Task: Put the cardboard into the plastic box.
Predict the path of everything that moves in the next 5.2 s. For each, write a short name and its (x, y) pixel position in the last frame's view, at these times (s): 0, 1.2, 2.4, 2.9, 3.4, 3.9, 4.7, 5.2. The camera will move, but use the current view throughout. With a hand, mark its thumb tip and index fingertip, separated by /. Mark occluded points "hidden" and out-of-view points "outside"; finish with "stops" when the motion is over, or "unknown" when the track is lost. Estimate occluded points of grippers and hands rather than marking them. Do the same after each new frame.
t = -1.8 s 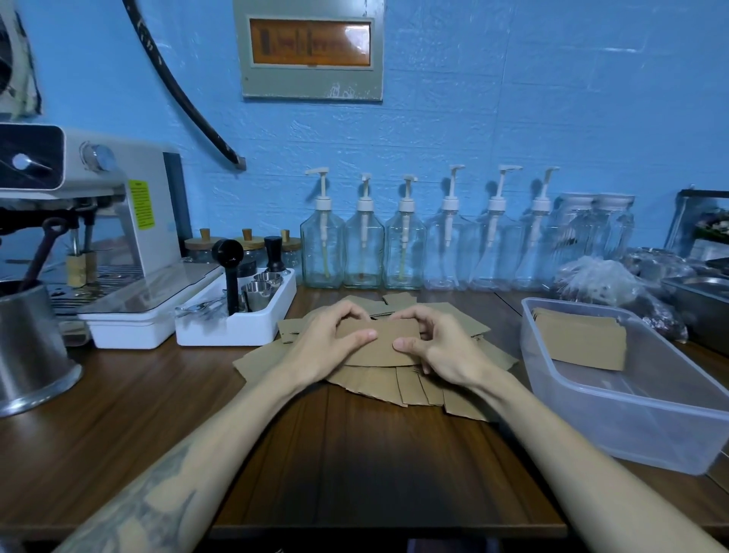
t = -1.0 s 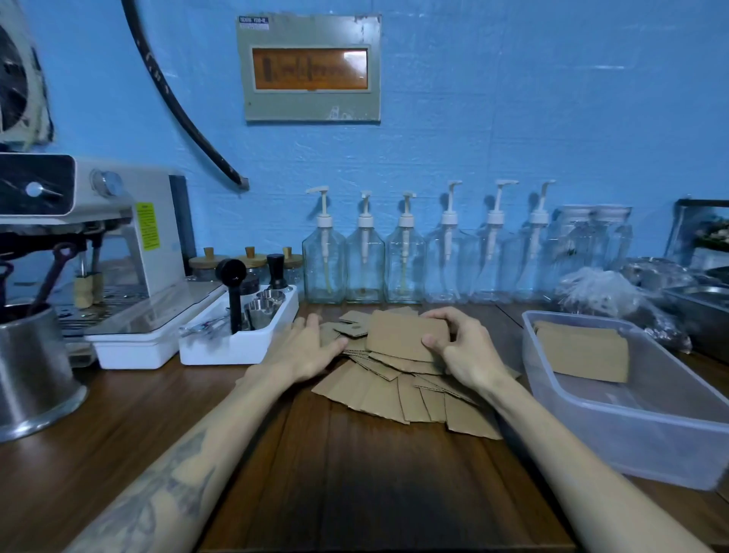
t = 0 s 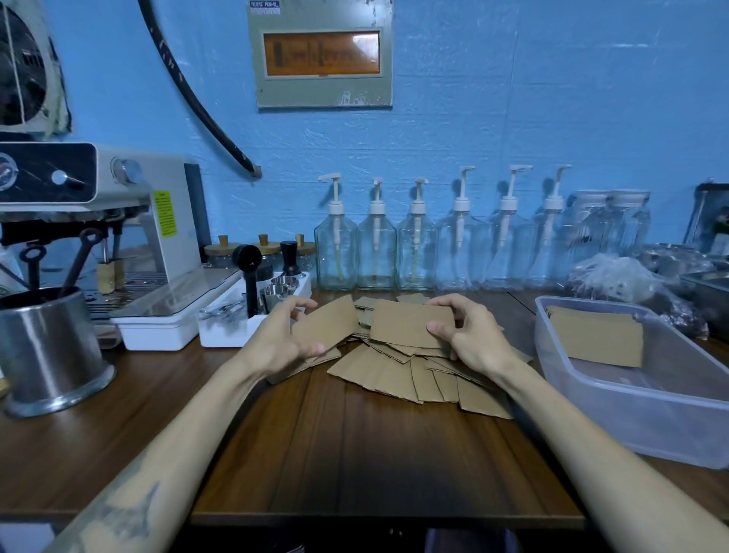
stack of brown cardboard pieces: (411, 324) (378, 348) (426, 309) (434, 309) (428, 310) (421, 317) (414, 325) (401, 330)
plain brown cardboard piece: (326, 325) (375, 350) hidden hidden hidden hidden hidden hidden
stained cardboard piece: (368, 315) (368, 315) (368, 315) (385, 310) (368, 309) (355, 299) (396, 324) (402, 327)
left hand: (325, 351)/(316, 307) (387, 349)/(383, 314) (362, 330)/(359, 321) (408, 330)/(372, 306) (359, 335)/(350, 298) (324, 305)/(316, 287) (390, 335)/(392, 293) (401, 330)/(394, 297)
right hand: (429, 322)/(427, 304) (402, 343)/(379, 319) (452, 306)/(444, 292) (460, 308)/(451, 293) (453, 309)/(445, 294) (445, 313)/(438, 297) (445, 327)/(416, 298) (415, 327)/(405, 296)

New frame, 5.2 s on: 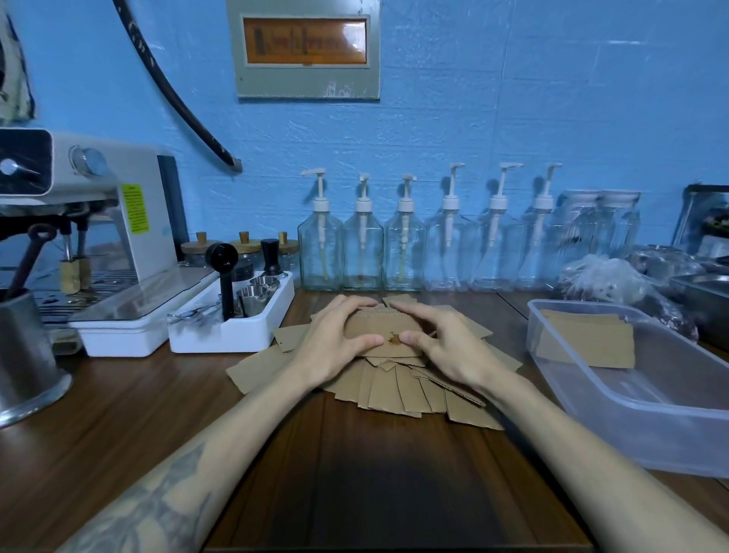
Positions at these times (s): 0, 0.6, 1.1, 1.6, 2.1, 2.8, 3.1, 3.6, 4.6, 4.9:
stack of brown cardboard pieces: (385, 335) (408, 316) (406, 319) (399, 323) (397, 324) (402, 325) (406, 326) (403, 336) (386, 337) (385, 338)
stained cardboard piece: (383, 335) (408, 318) (406, 322) (399, 326) (397, 327) (401, 326) (404, 327) hidden hidden hidden
plain brown cardboard piece: hidden (322, 330) (317, 340) (285, 317) (326, 320) (344, 315) (362, 331) (376, 331) (385, 337) (385, 338)
left hand: (385, 335)/(378, 300) (342, 318)/(328, 299) (331, 348)/(318, 314) (279, 312)/(281, 281) (309, 314)/(310, 299) (337, 298)/(327, 276) (371, 345)/(357, 275) (371, 332)/(379, 299) (381, 333)/(375, 294) (383, 332)/(378, 295)
right hand: (400, 332)/(390, 299) (431, 319)/(425, 293) (428, 322)/(421, 297) (421, 325)/(414, 299) (422, 326)/(414, 300) (421, 325)/(413, 300) (421, 326)/(412, 300) (420, 328)/(406, 300) (398, 338)/(391, 301) (404, 337)/(395, 299)

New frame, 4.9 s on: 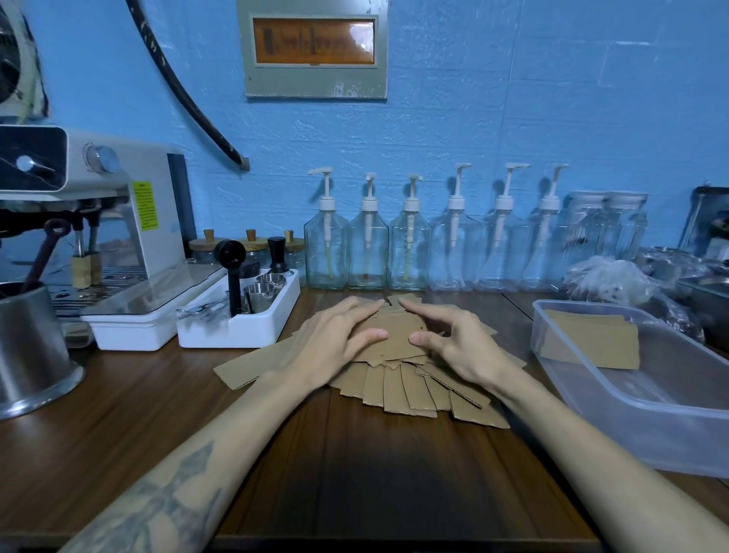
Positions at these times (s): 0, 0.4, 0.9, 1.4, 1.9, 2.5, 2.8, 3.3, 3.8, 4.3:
stack of brown cardboard pieces: (390, 335) (406, 305) (414, 309) (421, 295) (414, 303) (405, 329) (390, 333) (385, 335) (414, 311) (413, 313)
plain brown cardboard piece: hidden (381, 343) (380, 343) (363, 323) (330, 293) (367, 334) (387, 335) (385, 337) hidden hidden
left hand: (389, 330)/(383, 293) (343, 304)/(344, 298) (389, 358)/(370, 327) (346, 347)/(345, 305) (307, 283)/(278, 258) (368, 341)/(354, 291) (390, 339)/(380, 290) (383, 337)/(376, 301) (352, 336)/(338, 311) (355, 334)/(339, 315)
right hand: (409, 335)/(400, 297) (436, 313)/(430, 280) (441, 315)/(436, 281) (449, 303)/(447, 272) (441, 308)/(438, 277) (419, 329)/(405, 300) (415, 312)/(397, 302) (405, 335)/(395, 303) (440, 318)/(435, 285) (440, 318)/(434, 287)

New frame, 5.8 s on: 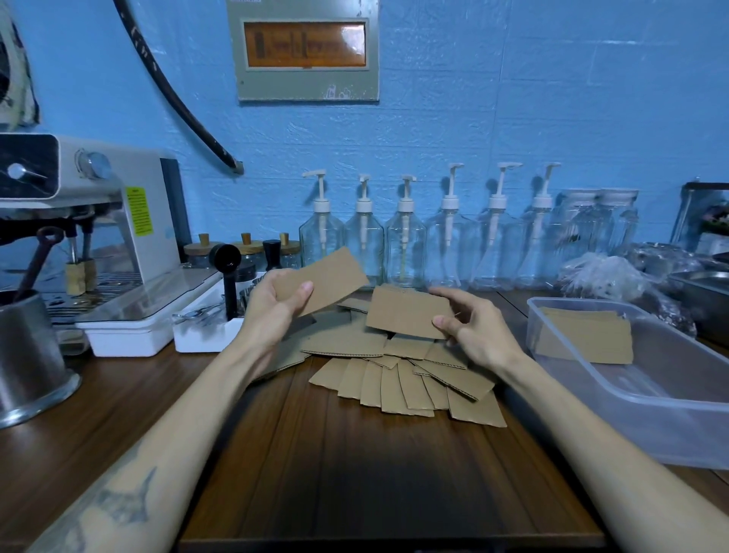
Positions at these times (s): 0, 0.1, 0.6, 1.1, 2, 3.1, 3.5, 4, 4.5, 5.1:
stack of brown cardboard pieces: (408, 312) (405, 316) (391, 328) (385, 334) (381, 337) (384, 334) (389, 331) (397, 329) (398, 337) (383, 338)
plain brown cardboard piece: (322, 282) (333, 288) (373, 327) (385, 335) (381, 339) hidden hidden hidden hidden hidden
plain brown cardboard piece: hidden hidden (247, 368) (247, 368) (247, 368) (260, 362) (272, 330) (334, 307) (367, 329) (381, 340)
left hand: (309, 284)/(302, 276) (322, 291)/(314, 280) (353, 314)/(328, 308) (370, 328)/(374, 300) (372, 333)/(374, 301) (275, 376)/(253, 345) (268, 309)/(257, 292) (326, 298)/(300, 262) (366, 335)/(368, 302) (379, 337)/(357, 280)
right hand: (437, 317)/(430, 287) (432, 319)/(424, 290) (421, 328)/(404, 296) (403, 330)/(392, 302) (397, 331)/(391, 303) (410, 331)/(400, 305) (417, 328)/(408, 303) (415, 327)/(408, 301) (413, 331)/(402, 301) (397, 334)/(394, 297)

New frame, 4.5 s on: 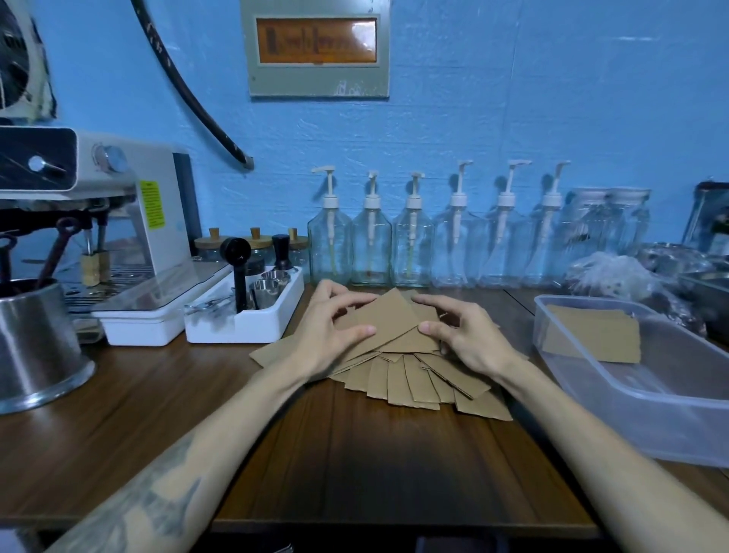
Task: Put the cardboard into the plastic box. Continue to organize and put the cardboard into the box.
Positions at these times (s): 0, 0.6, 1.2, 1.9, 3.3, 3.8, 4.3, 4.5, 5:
stack of brown cardboard pieces: (404, 332) (390, 331) (386, 332) (471, 286) (617, 345) (616, 345) (619, 346) (621, 347) (625, 353)
plain brown cardboard piece: (375, 323) (388, 334) (387, 336) hidden hidden hidden hidden hidden hidden
left hand: (373, 329)/(375, 296) (386, 331)/(364, 275) (377, 334)/(372, 311) (435, 314)/(414, 281) (575, 345)/(558, 319) (564, 312)/(558, 318) (547, 303)/(553, 303) (543, 302)/(551, 298) (458, 313)/(446, 291)
right hand: (420, 326)/(410, 296) (404, 329)/(401, 291) (389, 325)/(391, 302) (477, 280)/(482, 268) (608, 349)/(610, 323) (607, 351)/(603, 317) (605, 342)/(603, 314) (601, 343)/(600, 313) (502, 308)/(503, 280)

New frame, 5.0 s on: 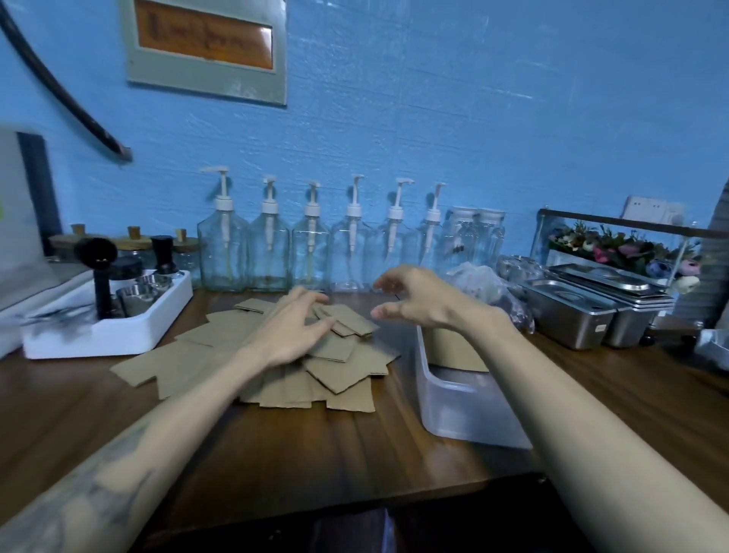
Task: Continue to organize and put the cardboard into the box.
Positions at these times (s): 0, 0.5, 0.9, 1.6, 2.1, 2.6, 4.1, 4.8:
plain brown cardboard piece: (291, 337) (291, 337) (289, 339) (274, 305) (277, 327) (280, 325) (260, 338) (291, 318)
plain brown cardboard piece: (203, 371) (203, 371) (203, 371) (203, 371) (187, 379) (200, 368) (244, 343) (287, 321)
left hand: (335, 316)/(328, 296) (249, 342)/(243, 326) (262, 348)/(255, 334) (245, 320)/(245, 322) (231, 366)/(217, 349) (232, 366)/(228, 337) (245, 328)/(243, 320) (237, 348)/(211, 318)
right hand: (372, 311)/(376, 286) (285, 350)/(307, 331) (273, 346)/(299, 325) (290, 316)/(295, 293) (302, 330)/(285, 303) (300, 329)/(294, 304) (267, 336)/(255, 318) (311, 318)/(304, 302)

